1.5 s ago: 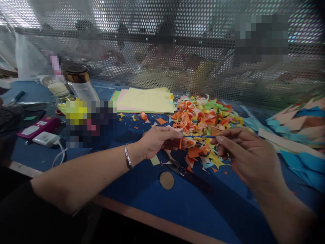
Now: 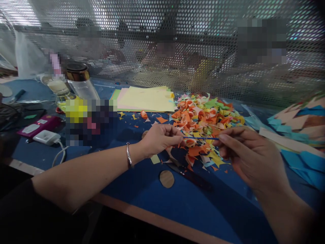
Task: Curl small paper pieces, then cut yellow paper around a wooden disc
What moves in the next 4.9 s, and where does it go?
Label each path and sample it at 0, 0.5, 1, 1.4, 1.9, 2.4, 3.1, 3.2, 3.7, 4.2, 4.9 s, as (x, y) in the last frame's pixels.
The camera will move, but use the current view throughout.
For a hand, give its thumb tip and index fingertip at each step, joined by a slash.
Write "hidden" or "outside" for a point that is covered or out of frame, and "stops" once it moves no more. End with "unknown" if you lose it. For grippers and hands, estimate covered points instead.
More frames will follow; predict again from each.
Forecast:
thin blue stick: (200, 138) (200, 139) (206, 142) (207, 141) (208, 142) (209, 143) (217, 147) (218, 148) (217, 148) (219, 146) (221, 145)
small peach-orange paper piece: hidden hidden hidden hidden (176, 129) (175, 130) hidden hidden hidden (184, 136) (177, 132)
left hand: (187, 138)/(182, 141) (186, 138)/(182, 137) (187, 140)/(182, 137) (187, 139)/(182, 135) (187, 135)/(182, 131) (191, 140)/(181, 132) (194, 149)/(182, 142) (192, 149)/(182, 142) (191, 148)/(181, 141) (187, 146)/(182, 134) (187, 145)/(183, 133)
right hand: (217, 135)/(220, 136) (214, 135)/(215, 133) (205, 137)/(209, 148) (206, 139)/(210, 149) (205, 141)/(209, 151) (206, 141)/(210, 151) (202, 147)/(208, 154) (201, 147)/(207, 155) (202, 146)/(206, 154) (204, 143)/(210, 153) (207, 142)/(211, 151)

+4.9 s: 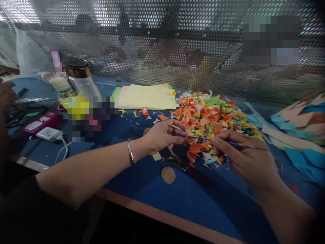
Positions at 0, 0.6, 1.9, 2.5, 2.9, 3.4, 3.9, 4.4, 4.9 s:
thin blue stick: (222, 142) (224, 141) (232, 137) (231, 137) stops
left hand: (188, 142)/(184, 130) (189, 141)/(185, 129) (182, 127)/(178, 125) (184, 129)/(181, 126) (184, 129)/(181, 126) (184, 129)/(180, 125) (186, 131)/(181, 125) (183, 129)/(180, 126) (179, 125)/(177, 124)
right hand: (209, 138)/(213, 148) (211, 138)/(216, 147) (219, 132)/(224, 141) (217, 133)/(222, 144) stops

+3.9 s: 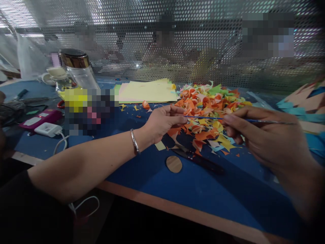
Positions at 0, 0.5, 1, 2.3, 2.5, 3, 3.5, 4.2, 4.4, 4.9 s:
thin blue stick: (238, 119) (239, 120) (237, 119) (210, 126) (200, 123) (195, 121) (201, 122) (205, 120) (204, 120) hidden
small peach-orange paper piece: (185, 117) (184, 117) (183, 116) (184, 122) (185, 122) (192, 128) (207, 128) (207, 124) (206, 124) (207, 129)
left hand: (190, 118)/(183, 113) (186, 117)/(183, 114) (182, 114)/(179, 112) (188, 130)/(190, 127) (187, 129)/(190, 127) (186, 131)/(192, 128) (207, 129)/(198, 128) (203, 126)/(199, 120) (205, 129)/(199, 122) (206, 134)/(201, 126)
right hand: (221, 117)/(226, 127) (222, 116)/(227, 128) (223, 117)/(227, 126) (238, 107)/(242, 112) (226, 116)/(227, 121) (202, 140)/(205, 145) (211, 130)/(210, 134) (213, 127)/(210, 129) (213, 127)/(210, 130) (211, 129)/(209, 133)

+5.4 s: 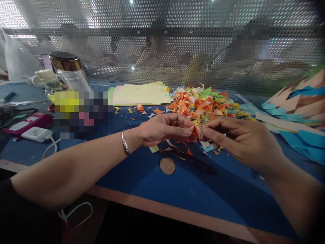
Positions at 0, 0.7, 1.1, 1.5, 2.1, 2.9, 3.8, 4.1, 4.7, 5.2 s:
small peach-orange paper piece: (197, 131) (196, 134) (194, 135) (193, 137) (187, 145) (196, 133) (197, 132) (197, 133) (194, 136) (193, 136)
left hand: (195, 135)/(191, 128) (200, 137)/(190, 134) (199, 138)/(190, 135) (193, 132)/(186, 130) (187, 141)/(185, 139) (183, 118)/(184, 117) (201, 135)/(190, 130) (200, 135)/(188, 132) (193, 135)/(188, 132) (193, 135)/(187, 132)
right hand: (201, 131)/(200, 135) (198, 136)/(195, 137) (198, 136)/(192, 136) (198, 139)/(191, 138) (190, 147)/(184, 141) (198, 136)/(195, 132) (198, 135)/(195, 132) (197, 136)/(194, 135) (195, 139)/(192, 136) (196, 140)/(191, 138)

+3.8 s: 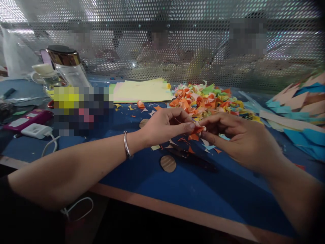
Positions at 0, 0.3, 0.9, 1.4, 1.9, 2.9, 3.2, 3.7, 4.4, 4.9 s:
left hand: (204, 133)/(192, 127) (202, 132)/(190, 130) (195, 132)/(189, 130) (195, 132)/(189, 130) (192, 129)/(189, 125) (196, 128)/(194, 127) (195, 132)/(196, 130) stops
right hand: (200, 132)/(197, 130) (199, 134)/(196, 133) (197, 136)/(193, 134) (198, 137)/(192, 136) (197, 136)/(194, 134) (202, 132)/(198, 130) stops

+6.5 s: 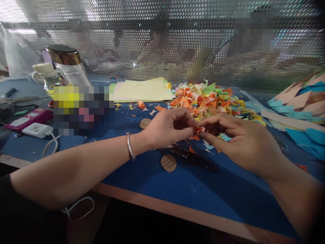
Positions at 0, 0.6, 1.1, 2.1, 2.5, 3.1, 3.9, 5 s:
small peach-orange paper piece: (200, 129) (201, 129) (199, 128) (198, 128) (196, 127) (194, 127) (192, 126) (194, 124)
left hand: (194, 133)/(192, 128) (198, 136)/(192, 126) (194, 136)/(191, 127) (190, 131)/(190, 128) (187, 132)/(188, 131) (189, 131)/(187, 130) (186, 130)/(187, 130) (186, 128)/(187, 128)
right hand: (200, 132)/(196, 131) (201, 130)/(198, 128) (200, 130)/(196, 127) (199, 128)/(194, 129) (197, 129)/(191, 130) (196, 130)/(192, 129) (194, 129)/(191, 130) (198, 126)/(194, 130)

